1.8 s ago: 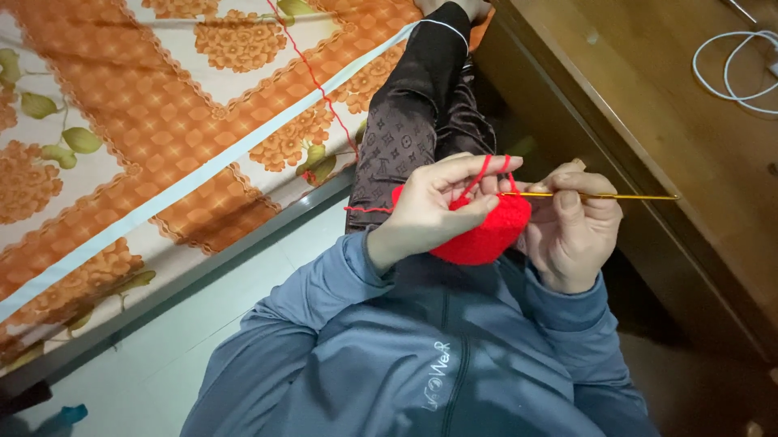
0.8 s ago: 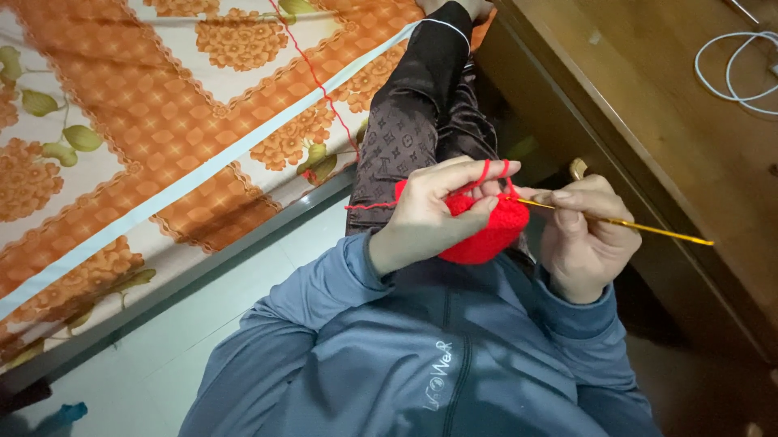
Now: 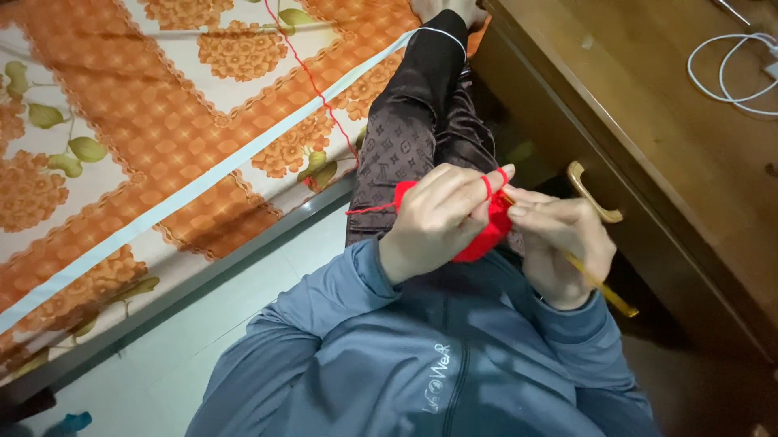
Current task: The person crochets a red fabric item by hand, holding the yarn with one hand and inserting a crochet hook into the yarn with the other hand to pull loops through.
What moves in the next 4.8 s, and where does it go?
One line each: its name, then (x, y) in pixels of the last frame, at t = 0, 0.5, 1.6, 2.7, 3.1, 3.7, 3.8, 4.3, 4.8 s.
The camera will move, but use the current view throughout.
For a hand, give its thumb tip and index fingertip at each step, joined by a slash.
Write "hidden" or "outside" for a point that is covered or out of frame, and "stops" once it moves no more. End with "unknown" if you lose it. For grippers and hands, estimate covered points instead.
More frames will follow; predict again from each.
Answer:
red crocheted fabric piece: (490, 233) (484, 241) (477, 244) (490, 240) (497, 241) (495, 232) (494, 231) (474, 242) (465, 244)
gold crochet hook: (571, 257) (542, 259) (598, 214) (583, 212) (581, 239) (538, 174) (560, 188) (577, 224) (603, 236)
left hand: (492, 188)/(503, 185) (504, 198)/(504, 155) (491, 206)/(501, 184) (501, 195)/(504, 136) (517, 207)/(522, 156) (507, 191)/(490, 139) (505, 192)/(486, 126) (511, 213)/(493, 116) (490, 222)/(512, 131)
right hand: (522, 216)/(516, 217) (495, 203)/(504, 211) (574, 211)/(572, 208) (551, 207)/(542, 197) (540, 216)/(540, 198) (556, 179)/(550, 161) (564, 186)/(555, 167) (539, 215)/(537, 203) (561, 220)/(550, 216)

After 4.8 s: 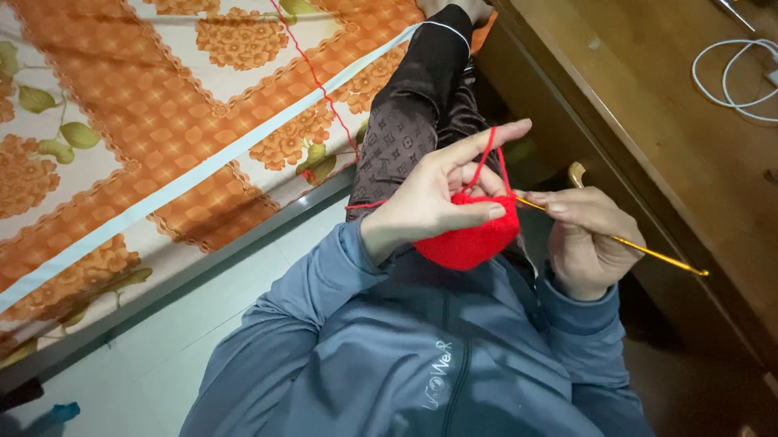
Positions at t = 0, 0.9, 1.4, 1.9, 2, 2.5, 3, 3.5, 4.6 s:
red crocheted fabric piece: (469, 240) (489, 228) (492, 231) (496, 211) (500, 211) (507, 218) (494, 228) (465, 239) (459, 138)
gold crochet hook: (609, 235) (587, 183) (597, 188) (579, 209) (570, 210) (610, 231) (602, 224) (610, 218) (544, 143)
left hand: (495, 219)/(520, 128) (506, 203)/(540, 132) (491, 205)/(526, 132) (507, 172)/(523, 114) (501, 177)/(525, 99) (563, 169)/(631, 94) (526, 187)/(552, 65) (555, 173)/(598, 176) (515, 171)/(536, 155)
right hand: (567, 219)/(556, 214) (579, 186)/(570, 180) (578, 186)/(573, 176) (551, 192)/(549, 183) (544, 194)/(548, 182) (570, 178)/(579, 176) (576, 210)/(588, 195) (579, 201)/(595, 158) (548, 147)/(551, 120)

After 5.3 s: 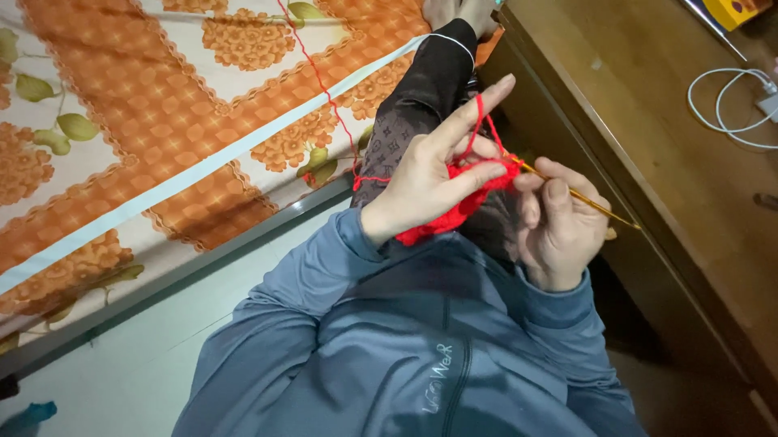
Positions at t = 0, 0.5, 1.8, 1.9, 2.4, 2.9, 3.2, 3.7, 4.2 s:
red crocheted fabric piece: (464, 204) (468, 214) (485, 199) (485, 200) (492, 208) (489, 214) (486, 214) (487, 215) (476, 206)
gold crochet hook: (573, 192) (600, 217) (582, 205) (589, 203) (595, 193) (583, 194) (607, 204) (616, 211) (616, 227)
left hand: (497, 174)/(501, 85) (493, 196)/(508, 105) (514, 211)/(541, 137) (516, 213)/(537, 137) (491, 194)/(516, 125) (495, 207)/(513, 130) (489, 208)/(510, 131) (489, 211)/(511, 134) (491, 208)/(512, 137)
right hand: (560, 186)/(551, 167) (559, 202)/(547, 195) (536, 201)/(538, 196) (544, 196)/(549, 188) (561, 189)/(568, 182) (574, 195)/(572, 186) (583, 206)/(581, 192) (576, 205)/(580, 193) (566, 210)/(566, 204)

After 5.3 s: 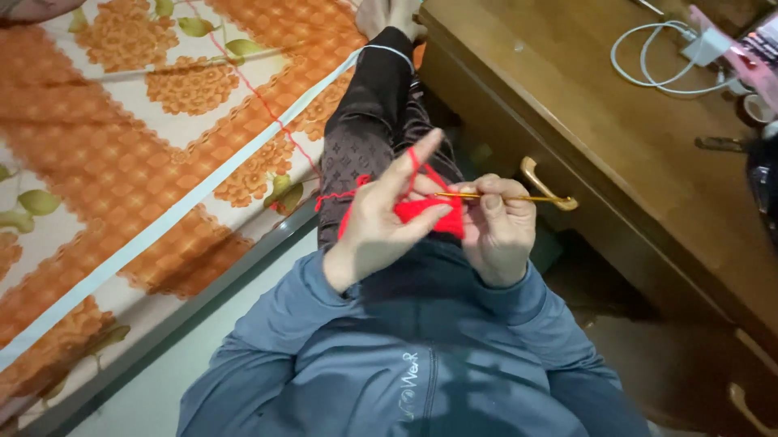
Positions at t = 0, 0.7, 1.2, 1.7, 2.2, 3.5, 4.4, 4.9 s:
gold crochet hook: (501, 198) (533, 198) (547, 200) (551, 219) (525, 238) (554, 200) (526, 253) (496, 257)
left hand: (448, 210)/(434, 134) (441, 214)/(438, 141) (438, 216)/(436, 144) (429, 202)/(426, 134) (445, 197)/(450, 133) (449, 207)/(444, 135) (453, 202)/(446, 132) (459, 207)/(437, 126)
right hand: (490, 196)/(486, 189) (516, 194)/(512, 183) (524, 196)/(516, 186) (503, 214)/(497, 207) (483, 208)/(476, 206) (535, 194)/(528, 190) (482, 215)/(477, 218) (464, 230)/(465, 227)

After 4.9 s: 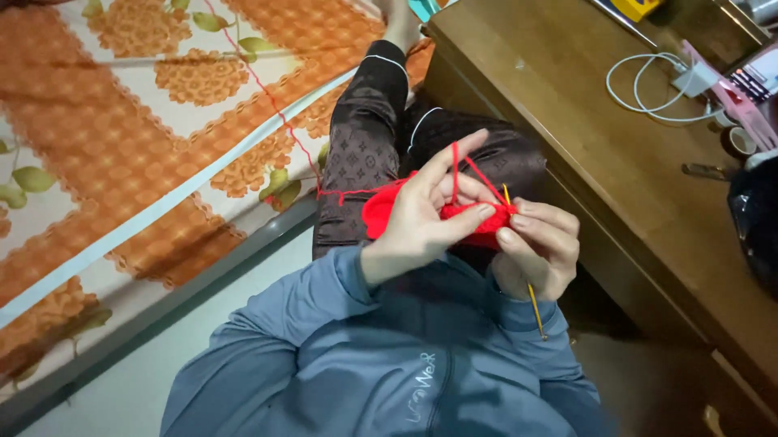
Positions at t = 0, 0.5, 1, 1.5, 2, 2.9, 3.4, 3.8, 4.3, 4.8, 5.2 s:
red crocheted fabric piece: (457, 221) (465, 234) (455, 200) (466, 209) (365, 216) (460, 229) (453, 235) (446, 239) (463, 218) stops
gold crochet hook: (525, 265) (526, 281) (552, 274) (558, 218) (523, 184) (568, 231) (574, 251) (579, 242) (546, 212) (557, 210) (558, 215)
left hand: (492, 214)/(478, 136) (486, 209)/(493, 134) (478, 199)/(494, 140) (489, 211)/(502, 158) (492, 214)/(514, 217) (482, 210)/(491, 145) (477, 218)/(500, 158) (469, 225)/(501, 176) (492, 220)/(505, 164) (473, 214)/(489, 157) (470, 210)/(488, 155)
right hand: (496, 236)/(496, 234) (501, 250)/(493, 250) (521, 246)/(521, 243) (555, 213)/(550, 200) (542, 191)/(543, 170) (540, 214)/(535, 209) (538, 229)/(533, 227) (553, 232)/(536, 230) (539, 211)/(534, 201) (543, 202)/(538, 195) (545, 209)/(536, 203)

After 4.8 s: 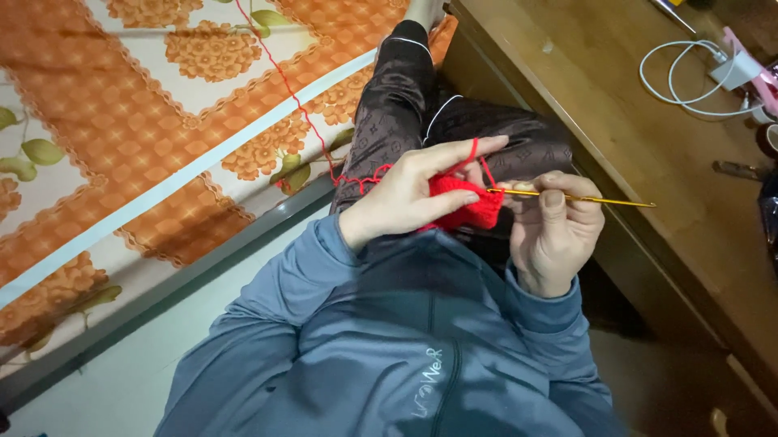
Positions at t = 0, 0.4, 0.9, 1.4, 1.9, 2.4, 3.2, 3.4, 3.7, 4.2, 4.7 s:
red crocheted fabric piece: (464, 209) (467, 209) (466, 211) (464, 208) (463, 208) (460, 202) (458, 206) (459, 205) (460, 206) (462, 204) (478, 217)
gold crochet hook: (571, 198) (572, 204) (588, 210) (595, 229) (591, 212) (557, 254) (579, 198) (586, 203) (593, 210) (580, 244) (529, 249)
left hand: (483, 203)/(501, 143) (480, 199)/(501, 140) (481, 202)/(500, 148) (485, 199)/(503, 142) (486, 198)/(502, 136) (488, 188)/(498, 135) (494, 196)/(500, 131) (492, 199)/(499, 135) (490, 197)/(499, 136) (491, 190)/(499, 136) (497, 197)/(490, 129)
right hand: (556, 190)/(551, 182) (559, 198)/(550, 190) (564, 199)/(556, 196) (564, 206)/(554, 206) (572, 197)/(562, 196) (526, 212)/(519, 213) (573, 194)/(566, 186) (573, 196)/(567, 190) (578, 199)/(571, 195) (538, 210)/(534, 207) (500, 211)/(504, 216)

